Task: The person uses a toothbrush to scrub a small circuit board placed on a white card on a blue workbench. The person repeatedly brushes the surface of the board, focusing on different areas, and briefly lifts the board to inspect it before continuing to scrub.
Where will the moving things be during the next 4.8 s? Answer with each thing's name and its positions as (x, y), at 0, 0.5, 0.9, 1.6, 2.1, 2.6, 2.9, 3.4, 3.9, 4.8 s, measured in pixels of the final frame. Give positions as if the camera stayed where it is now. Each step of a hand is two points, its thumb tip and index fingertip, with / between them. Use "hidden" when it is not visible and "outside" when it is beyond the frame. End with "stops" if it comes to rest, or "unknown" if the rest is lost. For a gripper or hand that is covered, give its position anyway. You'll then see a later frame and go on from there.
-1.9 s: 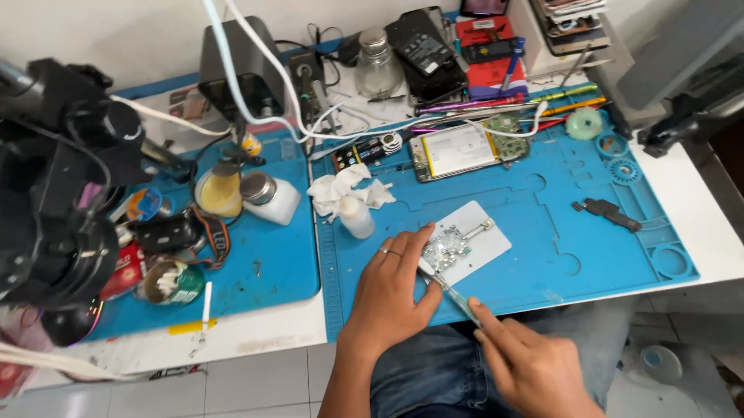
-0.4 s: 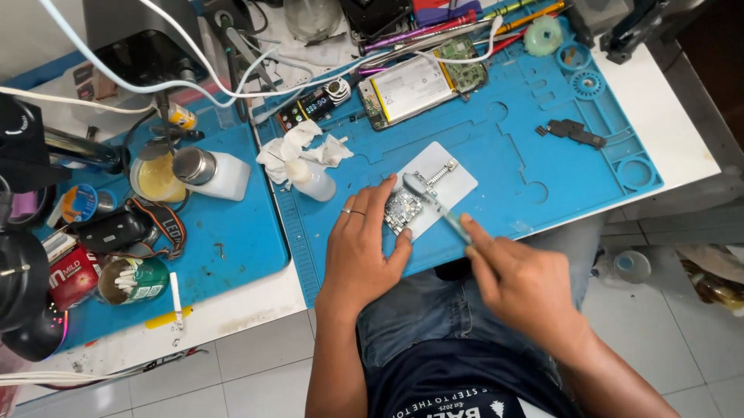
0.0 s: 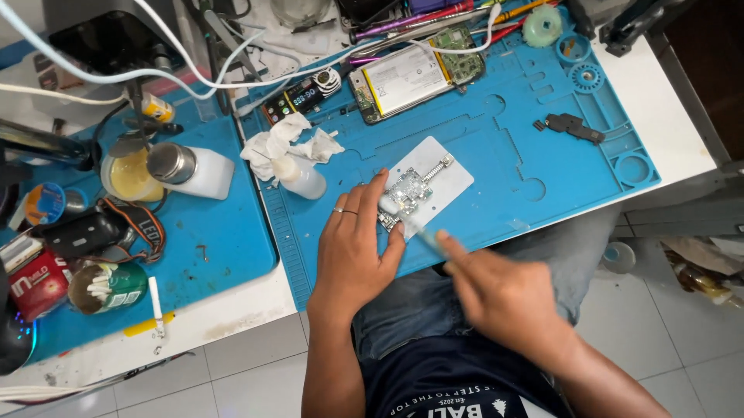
green and white toothbrush: (431, 242) (433, 240) (438, 238) (432, 251) (429, 250) (433, 245) (444, 248) (433, 253) (432, 254) (451, 226)
right hand: (455, 267)/(442, 240) (457, 265)/(444, 238) (456, 265)/(444, 232) (458, 270)/(448, 237) (456, 265)/(445, 233) (463, 262)/(451, 234) (466, 265)/(459, 242) (458, 271)/(453, 241) (459, 272)/(451, 241) (465, 251)/(458, 219)

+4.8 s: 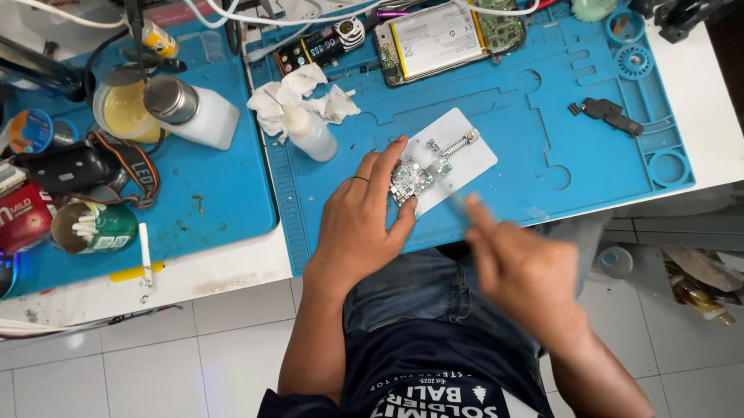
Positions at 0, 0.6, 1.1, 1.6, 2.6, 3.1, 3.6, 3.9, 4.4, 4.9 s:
green and white toothbrush: (463, 207) (437, 228) (439, 226) (473, 226) (470, 222) (477, 220) (477, 222) (464, 194) (461, 209) (454, 220)
right hand: (473, 235)/(472, 201) (461, 250)/(459, 215) (461, 251)/(458, 216) (490, 257)/(487, 226) (484, 251)/(484, 220) (492, 246)/(491, 216) (490, 246)/(490, 220) (480, 224)/(478, 195) (475, 239)/(473, 208) (470, 250)/(468, 218)

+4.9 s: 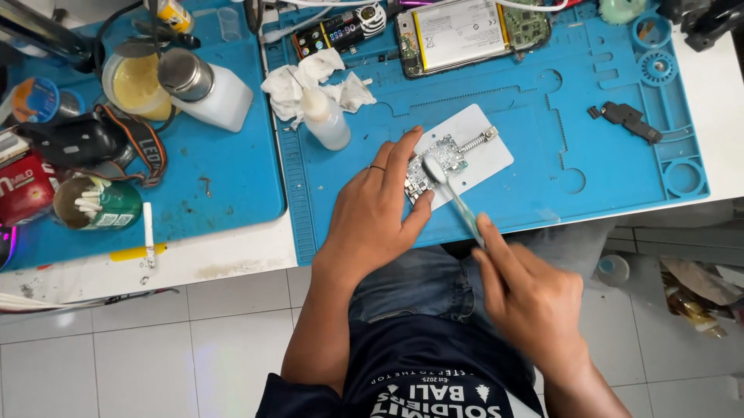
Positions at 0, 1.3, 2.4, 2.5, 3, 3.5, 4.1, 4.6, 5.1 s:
green and white toothbrush: (467, 216) (451, 214) (473, 240) (468, 223) (464, 205) (476, 201) (498, 194) (515, 188) (588, 144)
left hand: (430, 190)/(421, 131) (443, 209)/(416, 122) (449, 210)/(421, 124) (451, 208)/(423, 124) (454, 204)/(425, 124) (454, 201)/(419, 120) (445, 198)/(405, 115) (438, 190)/(415, 122) (440, 190)/(422, 127)
right hand: (482, 247)/(483, 215) (467, 246)/(464, 213) (488, 268)/(486, 236) (481, 253)/(480, 222) (480, 238)/(479, 204) (492, 233)/(494, 197) (494, 232)/(500, 195) (522, 220)/(529, 189) (585, 173)/(601, 150)

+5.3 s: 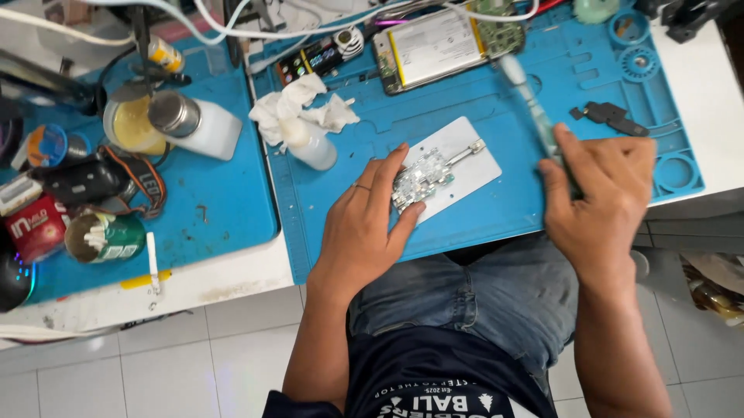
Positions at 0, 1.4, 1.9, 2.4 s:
left hand: (421, 205)/(405, 150) (426, 203)/(418, 164) stops

